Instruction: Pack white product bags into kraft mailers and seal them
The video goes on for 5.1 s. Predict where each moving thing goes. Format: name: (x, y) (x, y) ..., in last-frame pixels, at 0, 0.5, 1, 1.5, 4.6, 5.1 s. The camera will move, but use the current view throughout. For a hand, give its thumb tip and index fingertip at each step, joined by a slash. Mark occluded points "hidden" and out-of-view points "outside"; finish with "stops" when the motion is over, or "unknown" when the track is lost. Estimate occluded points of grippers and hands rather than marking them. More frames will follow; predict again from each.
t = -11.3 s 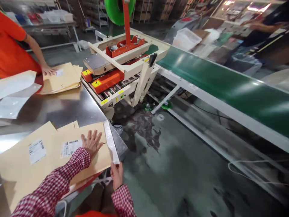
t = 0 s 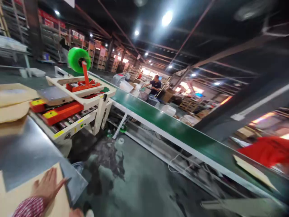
kraft mailer with shipping label: (38, 193) (107, 137) hidden hidden hidden hidden
pale pink adhesive backing strips: hidden (122, 155) (120, 129) outside outside hidden

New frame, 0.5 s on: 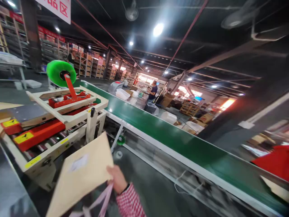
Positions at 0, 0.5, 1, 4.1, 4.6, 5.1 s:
pale pink adhesive backing strips: (100, 203) (105, 155) hidden hidden hidden hidden
right hand: (107, 165)/(104, 172) (100, 139)/(99, 142) unknown

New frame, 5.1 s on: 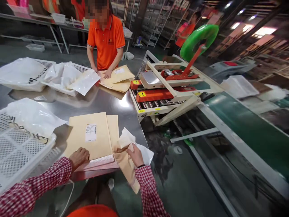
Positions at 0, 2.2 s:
kraft mailer with shipping label: (90, 137) (107, 152)
left hand: (87, 159)/(89, 158) (120, 159)/(123, 149)
right hand: (127, 149)/(126, 144) (138, 157)/(136, 155)

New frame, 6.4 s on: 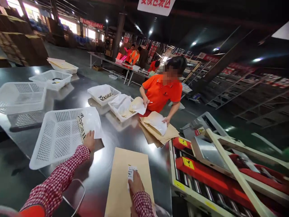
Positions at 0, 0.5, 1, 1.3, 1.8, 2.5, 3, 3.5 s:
kraft mailer with shipping label: (130, 181) outside (129, 180) (129, 181) (132, 181) (131, 180) (137, 185) hidden
white product bag: (90, 125) (123, 170) outside outside (145, 214) outside outside outside
left hand: (93, 137)/(93, 132) (121, 148)/(125, 149) (112, 211)/(108, 191) (116, 208)/(111, 186) (123, 208)/(116, 193) (114, 204)/(112, 202) (111, 212)/(111, 210) unknown

